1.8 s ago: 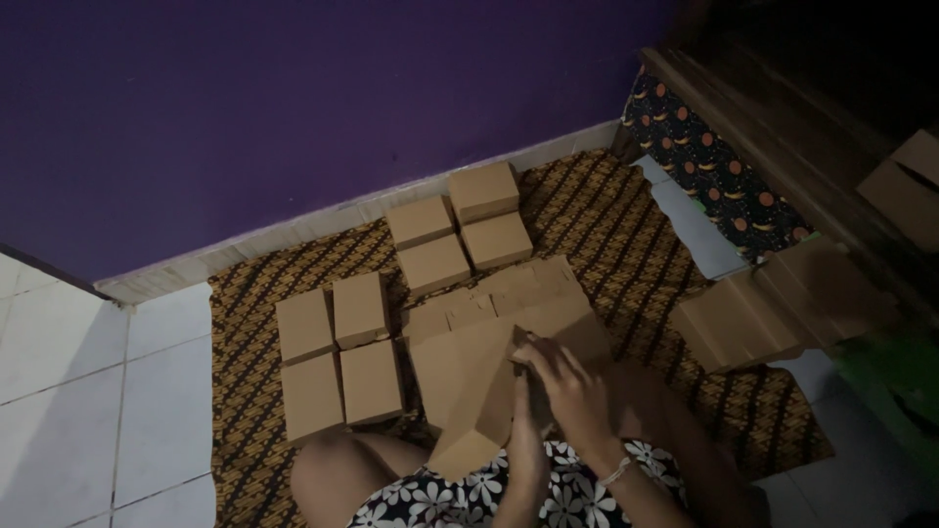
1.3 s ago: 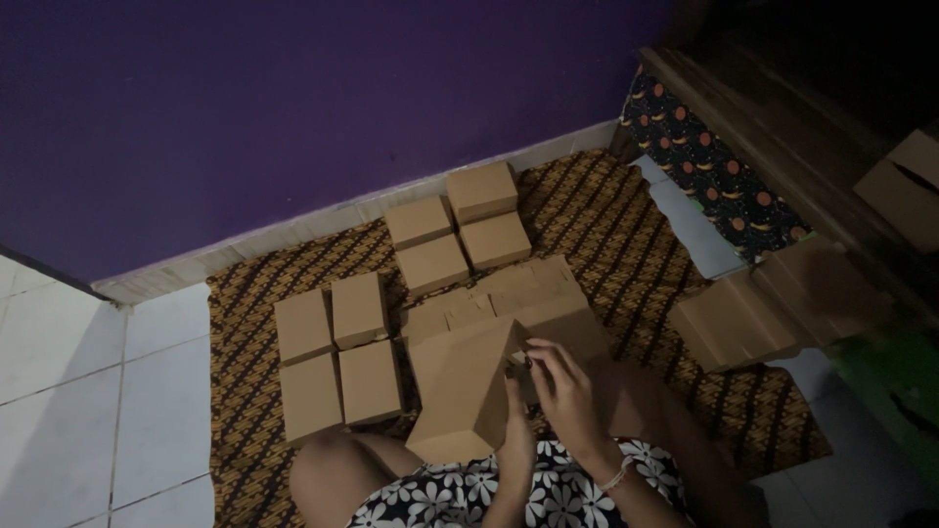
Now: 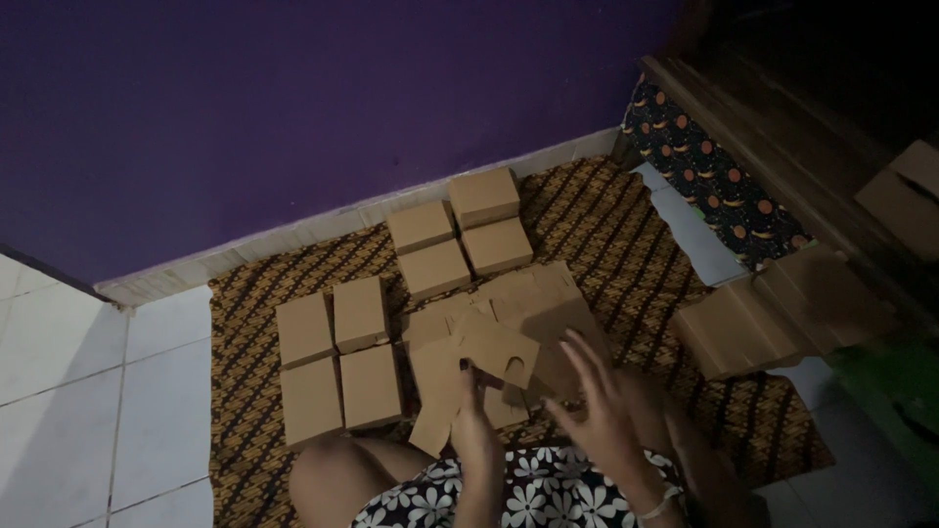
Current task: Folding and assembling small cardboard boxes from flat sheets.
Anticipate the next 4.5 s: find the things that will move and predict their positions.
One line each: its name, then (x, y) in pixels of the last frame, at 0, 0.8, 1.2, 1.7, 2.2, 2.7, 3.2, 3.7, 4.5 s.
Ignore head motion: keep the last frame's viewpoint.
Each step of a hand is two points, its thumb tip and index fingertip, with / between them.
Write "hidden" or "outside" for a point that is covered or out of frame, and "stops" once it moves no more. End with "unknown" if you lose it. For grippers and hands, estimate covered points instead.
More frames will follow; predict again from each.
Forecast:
brown cardboard box: (484, 374) (491, 374) (482, 366) (484, 369) (506, 382) (507, 384) (504, 379) (500, 372) (497, 373)
left hand: (460, 369)/(504, 389) (504, 385)/(496, 368) (501, 377)/(491, 368) (513, 385)/(501, 366) (565, 424)/(561, 406) (524, 391)/(534, 396) (522, 390)/(528, 394) (528, 388)/(524, 379) (522, 388)/(518, 375)
right hand: (547, 408)/(561, 343) (587, 386)/(576, 366) (566, 414)/(541, 390) (552, 376)/(538, 363) (542, 365)/(538, 358) (551, 375)/(542, 367) (549, 381)/(544, 372) (539, 365)/(541, 361) (537, 371)/(543, 370)

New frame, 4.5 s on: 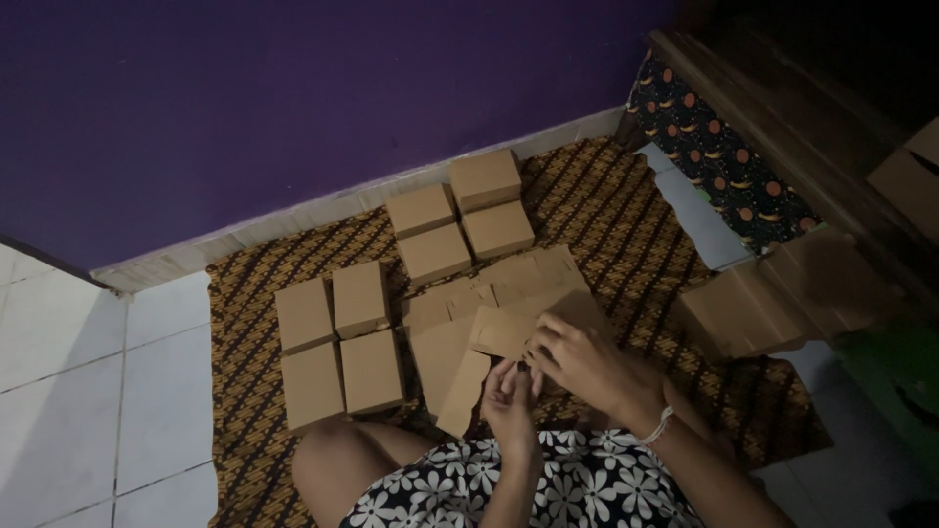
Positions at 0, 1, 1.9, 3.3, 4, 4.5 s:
brown cardboard box: (496, 358) (497, 354) (494, 359) (491, 358) (492, 344) (522, 345)
left hand: (521, 373)/(517, 360) (520, 376)/(515, 361) (519, 373)/(512, 363) (501, 371)/(506, 359) (464, 357)/(471, 350) (453, 362)/(464, 352)
right hand: (536, 356)/(542, 355) (534, 361)/(537, 353) (533, 364)/(546, 368) (535, 366)/(527, 357) (560, 390)/(588, 320) (559, 369)/(585, 297)

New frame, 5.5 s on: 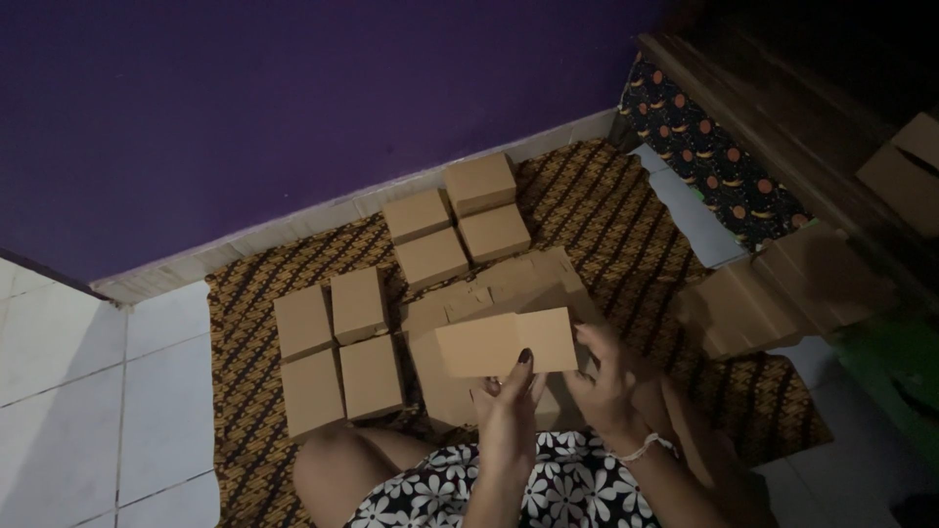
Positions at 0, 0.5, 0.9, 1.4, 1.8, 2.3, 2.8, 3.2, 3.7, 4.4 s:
brown cardboard box: (514, 352) (510, 345) (503, 340) (494, 328) (492, 328) (480, 345) (474, 339) (473, 333) (506, 361) (505, 344)
left hand: (523, 364)/(510, 345) (493, 344)/(505, 333) (494, 337)/(494, 319) (509, 351)/(447, 321) (510, 355)/(438, 340) (486, 351)/(471, 331) (491, 366)/(437, 321) (487, 364)/(446, 329) (530, 375)/(532, 366) (525, 353)/(528, 331)
right hand: (566, 354)/(586, 327) (552, 330)/(546, 327) (552, 332)/(548, 322) (559, 333)/(555, 320) (559, 357)/(559, 339) (516, 339)/(521, 306) (540, 339)/(518, 309) (541, 343)/(536, 313) (552, 347)/(561, 337) (546, 332)/(551, 321)

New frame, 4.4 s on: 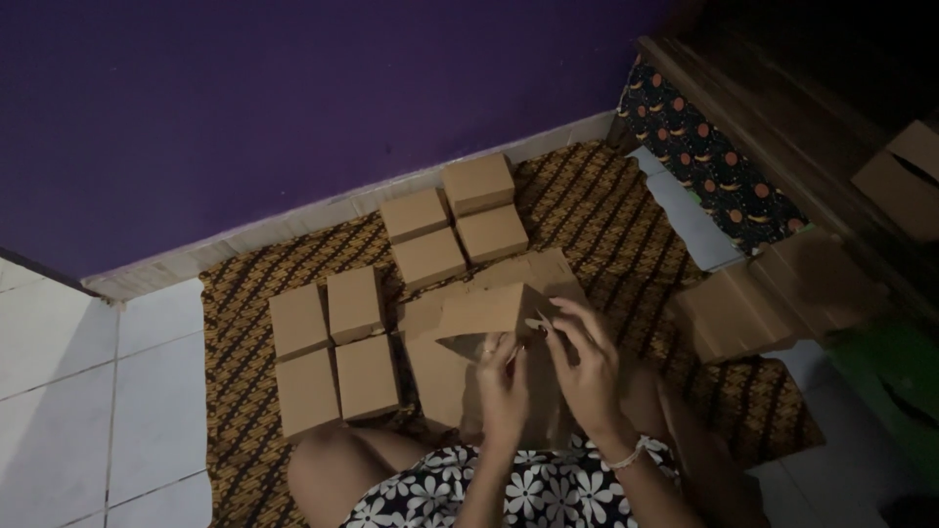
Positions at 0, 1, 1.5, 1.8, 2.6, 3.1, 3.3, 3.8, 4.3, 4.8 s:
brown cardboard box: (503, 346) (522, 344) (533, 369) (534, 369) (536, 374) (523, 366) (523, 365) (500, 325) (502, 343) (534, 322)
left hand: (523, 356)/(526, 333) (525, 347)/(520, 336) (541, 374)/(541, 351) (538, 372)/(534, 351) (539, 368)/(542, 355) (529, 369)/(530, 353) (533, 372)/(535, 354) (501, 361)/(498, 344) (520, 365)/(515, 346) (475, 377)/(414, 340)
right hand: (544, 334)/(550, 323) (550, 333)/(550, 322) (566, 352)/(567, 341) (564, 354)/(565, 342) (562, 352)/(562, 348) (559, 365)/(563, 356) (550, 368)/(550, 356) (520, 411)/(505, 371) (532, 396)/(565, 317) (571, 355)/(646, 296)

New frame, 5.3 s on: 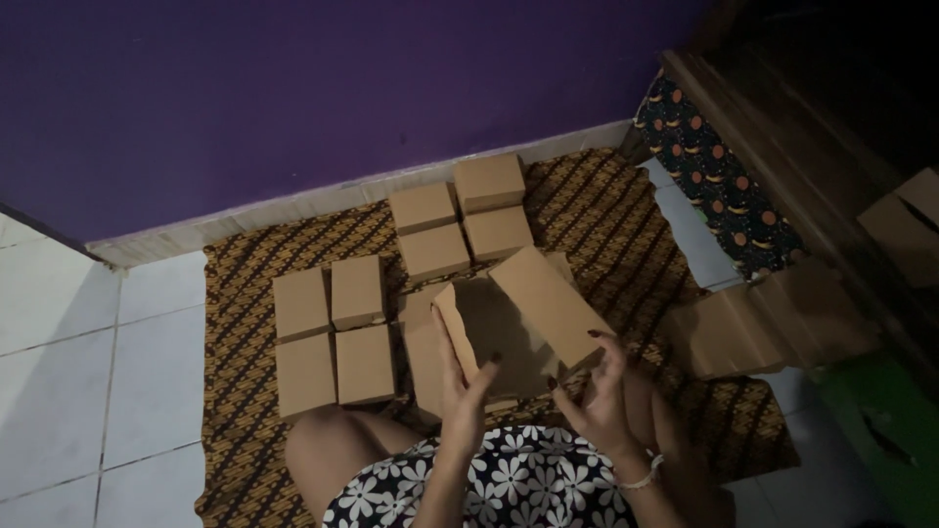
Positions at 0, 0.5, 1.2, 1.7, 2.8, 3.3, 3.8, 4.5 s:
brown cardboard box: (521, 323) (507, 324) (505, 327) (511, 330) (505, 323) (491, 324) (485, 336) (525, 360)
left hand: (492, 368)/(441, 310) (509, 388)/(440, 304) (492, 381)/(447, 304) (494, 376)/(449, 304) (492, 351)/(453, 309) (501, 365)/(442, 319) (505, 397)/(444, 321) (533, 427)/(498, 349)
right hand: (557, 392)/(592, 335) (548, 386)/(562, 333) (543, 391)/(547, 353) (550, 392)/(554, 362) (542, 400)/(532, 338) (501, 446)/(505, 356) (561, 384)/(561, 324) (541, 386)/(564, 314)

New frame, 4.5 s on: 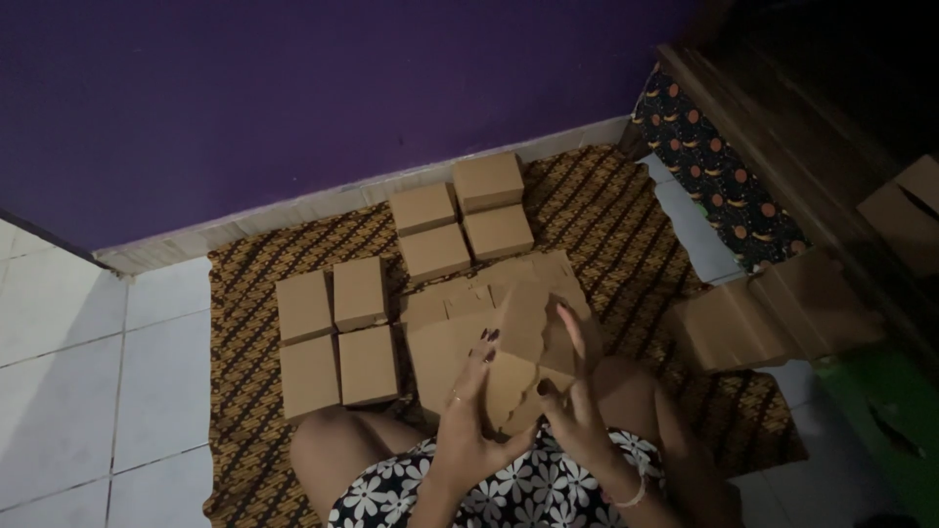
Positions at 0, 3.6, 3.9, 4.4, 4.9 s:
brown cardboard box: (524, 356) (505, 227) (505, 228) (496, 222) (496, 219)
right hand: (538, 382)/(560, 310) (520, 289)/(533, 290) (530, 254)/(533, 257) (522, 242)/(540, 234) (496, 353)/(496, 319)

